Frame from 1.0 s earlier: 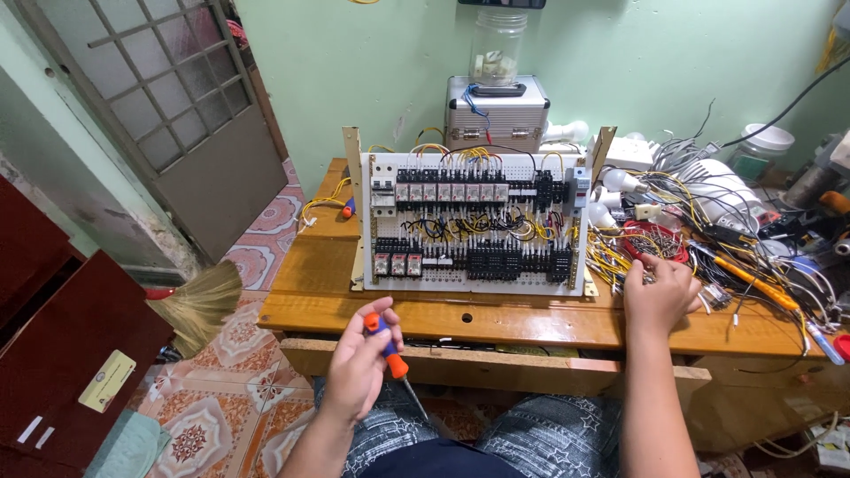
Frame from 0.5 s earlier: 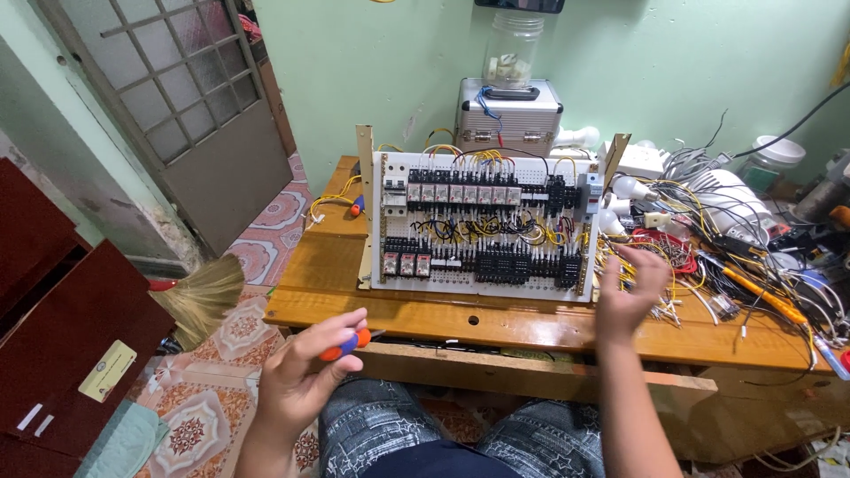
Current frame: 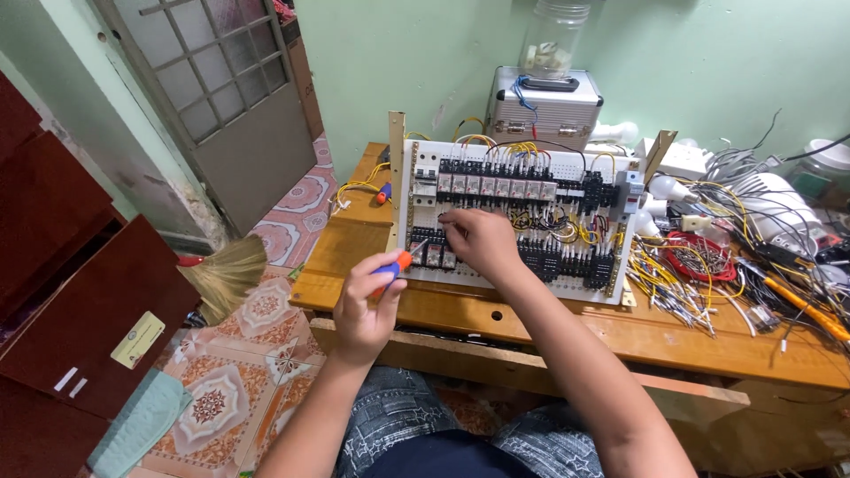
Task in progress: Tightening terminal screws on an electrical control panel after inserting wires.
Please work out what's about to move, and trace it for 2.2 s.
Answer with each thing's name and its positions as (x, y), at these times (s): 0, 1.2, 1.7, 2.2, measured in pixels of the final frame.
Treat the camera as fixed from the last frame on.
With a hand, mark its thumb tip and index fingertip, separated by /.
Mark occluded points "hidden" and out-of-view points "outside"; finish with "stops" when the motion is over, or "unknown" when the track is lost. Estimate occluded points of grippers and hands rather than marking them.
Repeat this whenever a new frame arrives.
orange and blue screwdriver: (398, 264) hidden hidden (436, 251)
left hand: (405, 282)/(392, 273) (445, 248)/(434, 226) (448, 266)/(433, 227) (441, 267)/(430, 213)

